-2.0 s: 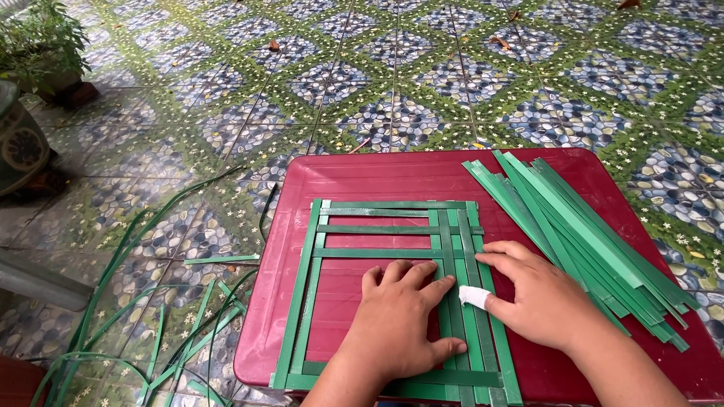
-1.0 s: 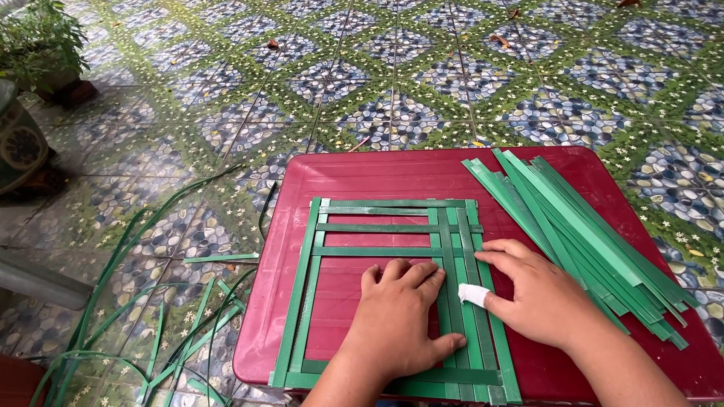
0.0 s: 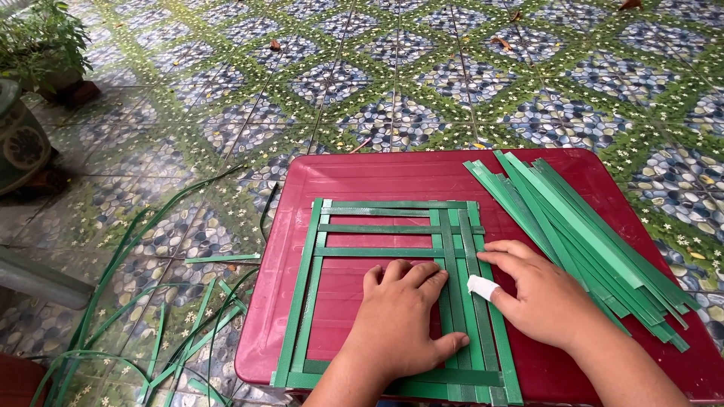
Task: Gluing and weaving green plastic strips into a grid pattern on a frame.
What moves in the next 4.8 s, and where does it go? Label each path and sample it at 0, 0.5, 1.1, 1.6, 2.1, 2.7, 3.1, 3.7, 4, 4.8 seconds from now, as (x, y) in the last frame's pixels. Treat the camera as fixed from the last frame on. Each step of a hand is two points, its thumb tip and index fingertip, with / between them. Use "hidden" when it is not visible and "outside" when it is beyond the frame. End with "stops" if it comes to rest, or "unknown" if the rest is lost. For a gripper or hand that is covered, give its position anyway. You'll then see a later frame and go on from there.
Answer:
green plastic strip: hidden hidden (552, 238) (543, 206) (476, 243) (603, 255) (591, 265) (588, 265) (579, 266) (571, 263)
left hand: (467, 340)/(445, 272) (466, 336)/(445, 272) (439, 297)/(424, 257) (416, 270)/(408, 240) (385, 243)/(382, 248) (356, 238)/(361, 246) (289, 232)/(293, 235) (301, 243)/(299, 244) (309, 246)/(302, 235) (458, 320)/(434, 305)
right hand: (492, 290)/(476, 258) (499, 282)/(486, 250) (572, 268)/(571, 257) (592, 253)/(583, 252) (586, 253)/(568, 242) (720, 253)/(692, 263) (702, 262)/(693, 254) (691, 265)/(681, 255) (685, 268)/(673, 259) (678, 275)/(666, 253)

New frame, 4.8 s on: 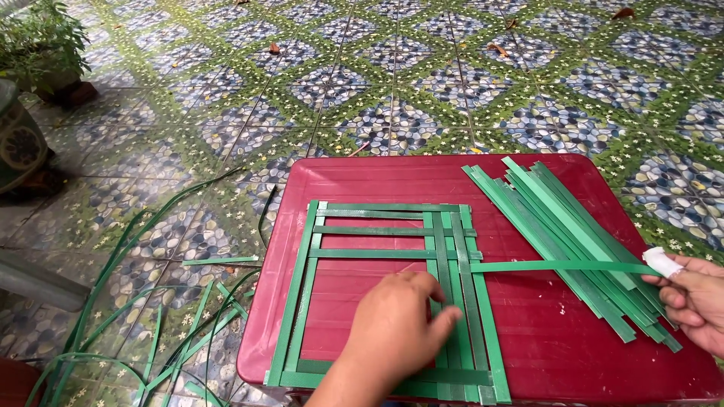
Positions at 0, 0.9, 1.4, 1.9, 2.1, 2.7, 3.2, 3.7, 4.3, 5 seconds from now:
woven green strip frame: (389, 296) (393, 298) (396, 295) (398, 295) stops
green plastic strip: (568, 266) (565, 261) (545, 262) (512, 265) (464, 266) (428, 272) stops
left hand: (461, 319)/(437, 305) (449, 396)/(440, 363) (461, 396)/(451, 358) (467, 396)/(454, 358) (467, 396)/(457, 358) outside/(460, 365) (341, 280)/(345, 254) (316, 273)/(301, 247) (331, 273)/(314, 269) (322, 263)/(318, 272)
right hand: (672, 277)/(660, 256) (665, 278)/(657, 260) (641, 271)/(631, 258) (615, 267)/(602, 251) (553, 273)/(544, 247) (528, 268)/(518, 264) (523, 275)/(516, 263) (516, 278)/(513, 273) (523, 296)/(507, 276) (538, 293)/(510, 288)

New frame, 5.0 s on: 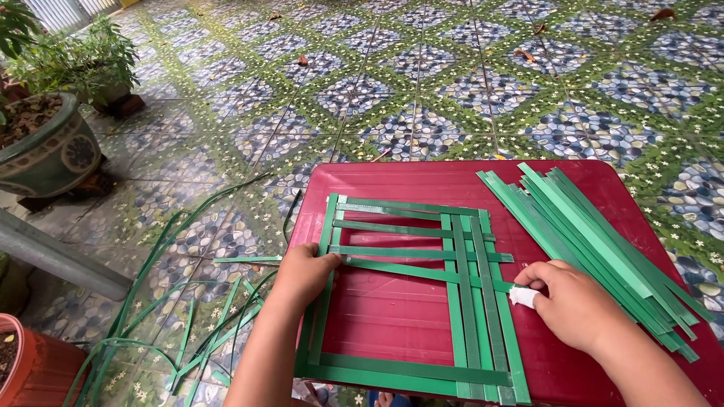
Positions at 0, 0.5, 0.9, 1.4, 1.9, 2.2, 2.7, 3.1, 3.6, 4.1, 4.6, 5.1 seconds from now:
woven green strip frame: (409, 294) (409, 295) (411, 296) (420, 295) stops
left hand: (335, 258)/(331, 267) (332, 258)/(338, 258) (332, 261)/(341, 259) (329, 259)/(351, 258) (348, 270)/(337, 250) (341, 270)/(331, 243) (340, 266)/(331, 245) (359, 269)/(356, 253) (402, 283)/(395, 261) (432, 284)/(418, 253) (435, 284)/(419, 253) (416, 283)/(403, 253)
right hand: (544, 295)/(517, 290) (548, 295)/(517, 292) (548, 293)/(519, 287) (537, 290)/(520, 279) (535, 275)/(522, 271) (542, 273)/(522, 260) (554, 275)/(529, 248) (543, 272)/(524, 252) (528, 287)/(513, 283) (520, 296)/(513, 283) (520, 294)/(515, 281) (575, 260)/(579, 254)

